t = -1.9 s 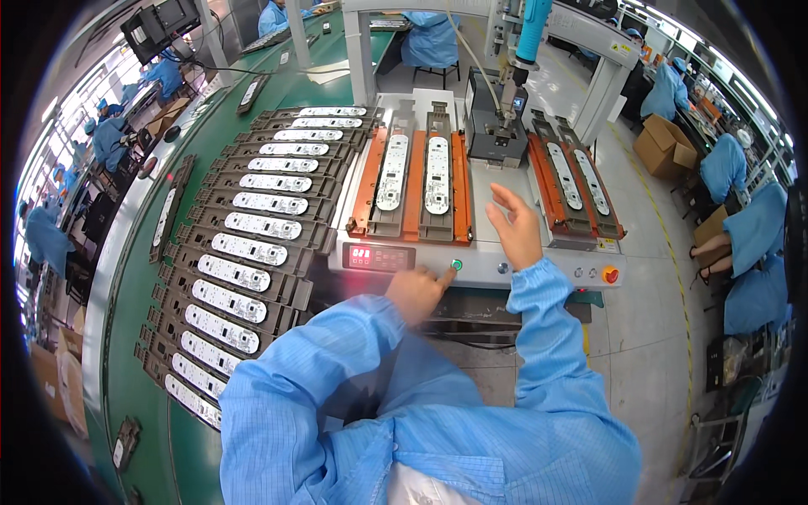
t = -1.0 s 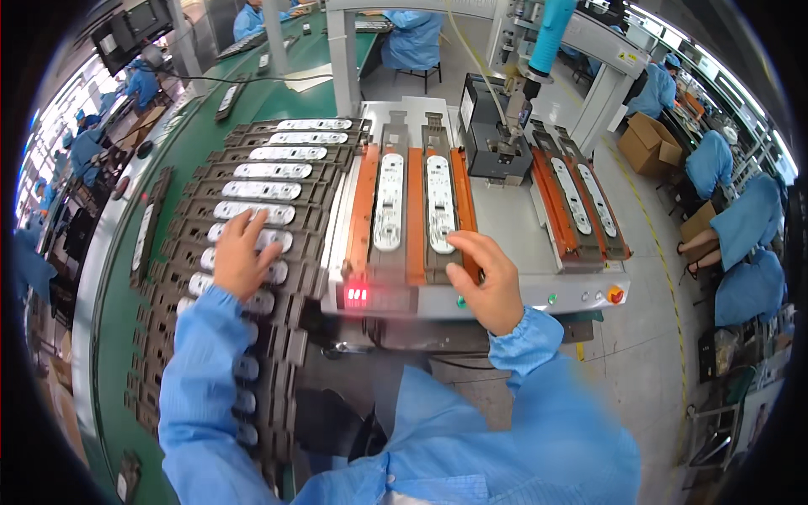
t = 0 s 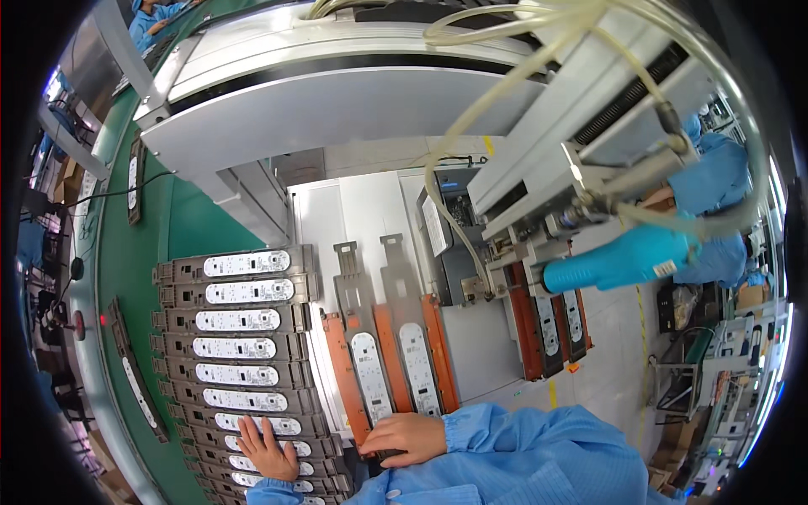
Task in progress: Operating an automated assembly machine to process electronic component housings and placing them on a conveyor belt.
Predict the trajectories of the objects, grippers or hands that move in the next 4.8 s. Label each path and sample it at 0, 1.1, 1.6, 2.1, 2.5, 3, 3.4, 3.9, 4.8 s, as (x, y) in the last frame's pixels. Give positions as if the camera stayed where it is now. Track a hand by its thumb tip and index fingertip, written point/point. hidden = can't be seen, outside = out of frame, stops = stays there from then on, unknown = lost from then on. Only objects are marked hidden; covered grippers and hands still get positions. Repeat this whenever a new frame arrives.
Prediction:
right hand: (386, 462)/(362, 449) (402, 419)/(394, 413) (591, 222)/(582, 213) (569, 270)/(561, 262) (373, 294)/(367, 270) (403, 211)/(425, 184) (359, 435)/(339, 414) (377, 423)/(358, 400) (378, 437)/(347, 438)

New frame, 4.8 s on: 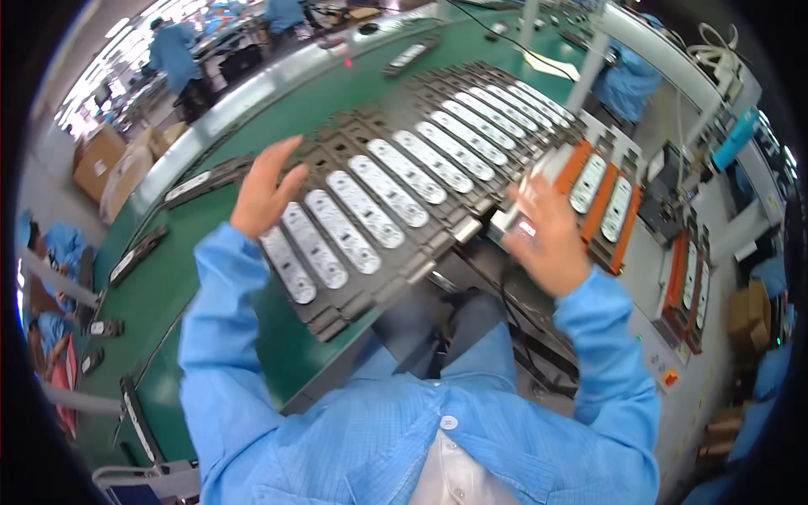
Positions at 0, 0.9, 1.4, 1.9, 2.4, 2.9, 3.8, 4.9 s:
dark housing with white board: (202, 182) (251, 151) (170, 146) (179, 217) (179, 248) (181, 284) (192, 282) (196, 264)
left hand: (301, 172)/(298, 140) (223, 173)/(232, 147) (157, 190)/(154, 156) (186, 254)/(178, 239) (252, 164)/(257, 124) (351, 207)/(353, 174) (184, 286)/(176, 274) (199, 300)/(183, 265)
right hand: (513, 239)/(516, 190) (381, 218)/(389, 184) (561, 257)/(569, 246) (557, 288)/(572, 268) (548, 298)/(569, 282) (528, 325)/(538, 307) (560, 299)/(578, 279) (516, 285)/(522, 280)

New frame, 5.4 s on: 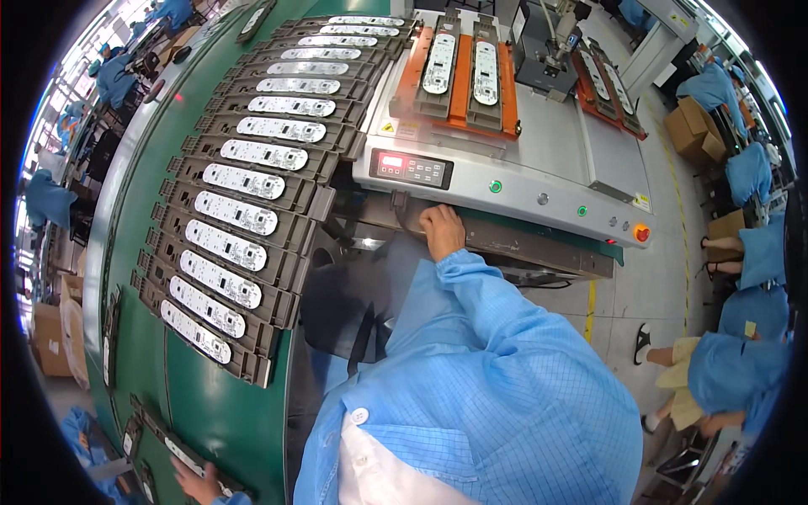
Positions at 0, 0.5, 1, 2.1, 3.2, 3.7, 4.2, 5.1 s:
dark housing with white board: (184, 454) hidden hidden (220, 486) stops
dark housing with white board: (110, 341) (110, 341) (110, 341) (110, 341) (157, 367) (238, 421) hidden hidden
left hand: (204, 460)/(172, 460) (155, 318)/(148, 313) (169, 332)/(168, 325) (204, 307)/(183, 304) (110, 277)/(89, 282) (199, 376)/(179, 381) (184, 324)/(161, 331) (184, 335)/(166, 340)
right hand: (423, 221)/(426, 218) (487, 210)/(489, 204) (545, 8)/(546, 3) (281, 334)/(247, 313) (298, 316)/(260, 300) (283, 324)/(250, 312) (304, 263)/(273, 248) (302, 256)/(272, 245)

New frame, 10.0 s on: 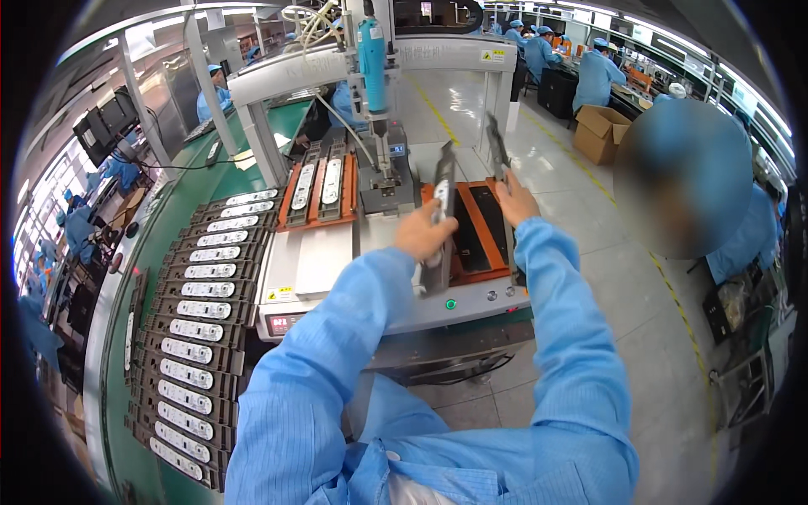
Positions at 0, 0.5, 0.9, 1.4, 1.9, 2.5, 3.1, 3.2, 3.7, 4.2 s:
dark housing with white board: (441, 212) (458, 226) (454, 221) (458, 226) (433, 229) stops
dark housing with white board: (501, 164) (486, 208) (485, 203) (486, 211) (472, 216) (439, 237) stops
left hand: (457, 226)/(442, 203) (470, 237)/(451, 222) (470, 243)/(447, 222) (469, 239)/(450, 219) (447, 332)/(454, 304) (261, 354)/(246, 319) (249, 370)/(229, 348) (256, 368)/(236, 346) (265, 360)/(243, 340) (249, 345)/(231, 323)
right hand: (492, 188)/(505, 174) (476, 214)/(484, 201) (480, 217)/(488, 203) (482, 219)/(490, 204) (486, 232)/(495, 204) (489, 238)/(499, 211) (247, 339)/(238, 315) (253, 336)/(246, 313) (277, 357)/(267, 339) (265, 363)/(246, 341)

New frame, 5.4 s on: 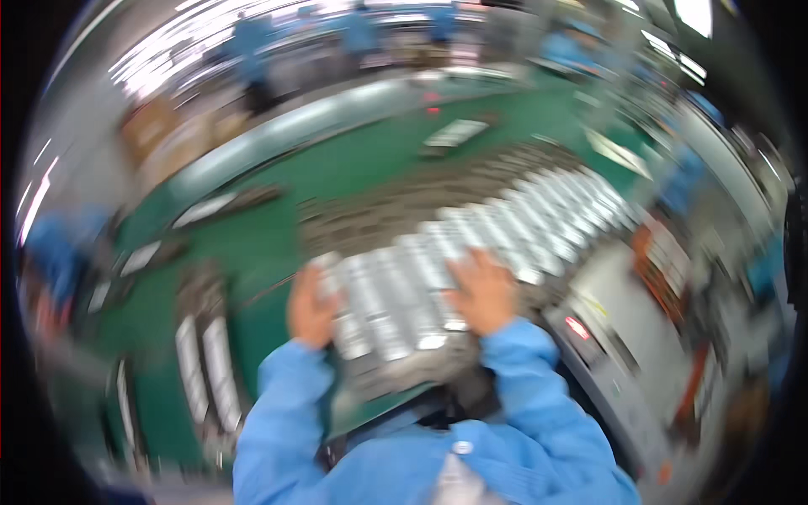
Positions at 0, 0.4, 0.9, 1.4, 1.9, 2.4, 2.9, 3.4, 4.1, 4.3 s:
dark housing with white board: (629, 215) (629, 215) (629, 215) (629, 215) (629, 215) (629, 215) (629, 215) (629, 215) (617, 244) (579, 261)
dark housing with white board: (649, 235) (649, 235) (649, 235) (649, 235) (649, 235) (649, 235) (649, 235) (649, 235) (632, 292) (602, 263)
left hand: (332, 293)/(314, 268) (269, 276)/(255, 256) (262, 274)/(249, 254) (264, 274)/(256, 254) unknown
right hand: (447, 294)/(452, 262) (375, 265)/(383, 236) unknown

